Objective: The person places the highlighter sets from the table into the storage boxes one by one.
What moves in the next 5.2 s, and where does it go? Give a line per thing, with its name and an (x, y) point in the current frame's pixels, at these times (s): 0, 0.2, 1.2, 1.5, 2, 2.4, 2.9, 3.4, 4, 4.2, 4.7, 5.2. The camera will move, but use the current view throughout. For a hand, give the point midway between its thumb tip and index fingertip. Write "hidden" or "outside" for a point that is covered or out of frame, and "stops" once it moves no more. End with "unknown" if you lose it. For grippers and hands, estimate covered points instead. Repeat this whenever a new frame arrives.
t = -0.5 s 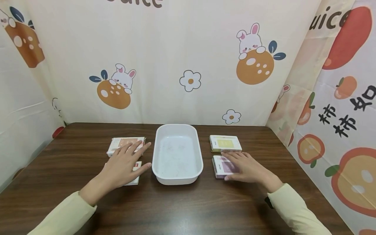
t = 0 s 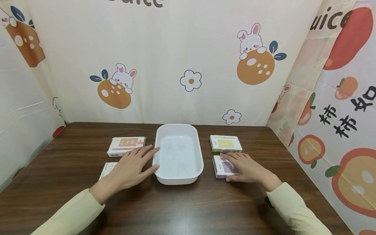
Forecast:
purple highlighter box: (231, 166) (231, 166) (231, 163) (231, 158) (225, 150) (219, 143) (206, 139) (193, 137) (183, 135) (181, 136) (179, 140) (179, 143)
right hand: (224, 168) (224, 169) (224, 165) (223, 160) (218, 152) (211, 145) (198, 141) (185, 138) (175, 136) (173, 137) (172, 141) (171, 144)

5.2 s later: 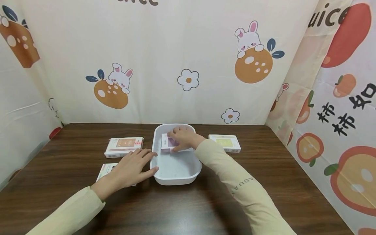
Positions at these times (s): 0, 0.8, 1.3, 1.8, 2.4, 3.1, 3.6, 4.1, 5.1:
right hand: (169, 144) (168, 146) (168, 146) (170, 141) (179, 140) (192, 136) (205, 137) (215, 141) (218, 143)

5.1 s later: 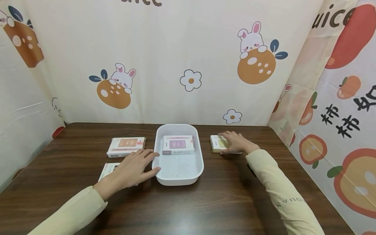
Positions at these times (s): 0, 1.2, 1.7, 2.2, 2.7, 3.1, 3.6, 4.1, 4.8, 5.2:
yellow highlighter box: (226, 144) (227, 141) (225, 137) (221, 135) (213, 135) (205, 137) (196, 138) (187, 137) (179, 138) (179, 141)
right hand: (220, 144) (221, 142) (219, 138) (215, 136) (206, 136) (198, 138) (188, 139) (179, 138) (171, 139) (171, 142)

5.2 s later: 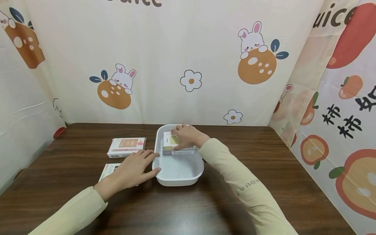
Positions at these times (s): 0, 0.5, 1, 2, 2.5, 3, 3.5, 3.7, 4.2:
right hand: (171, 142) (172, 143) (171, 143) (180, 141) (186, 149) (193, 153) (195, 156) stops

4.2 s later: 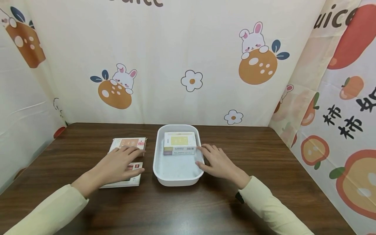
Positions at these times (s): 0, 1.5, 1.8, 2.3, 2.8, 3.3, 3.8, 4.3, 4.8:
white multicolor highlighter box: (121, 175) (121, 174) (121, 174) (121, 172) (125, 166) (132, 161) (145, 159) (157, 158) (167, 154)
left hand: (143, 162) (132, 175) (131, 175) (132, 172) (136, 167) (144, 161) (157, 161) (168, 159) (178, 155)

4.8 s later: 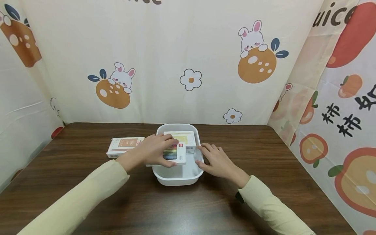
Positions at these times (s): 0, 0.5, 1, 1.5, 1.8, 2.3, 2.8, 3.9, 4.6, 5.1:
white multicolor highlighter box: (166, 154) (173, 153) (175, 157) (176, 160) (177, 162) (177, 164) stops
left hand: (177, 155) (183, 155) (185, 159) (186, 162) (186, 163) (186, 166) (186, 167) (185, 161) (171, 150) (154, 141)

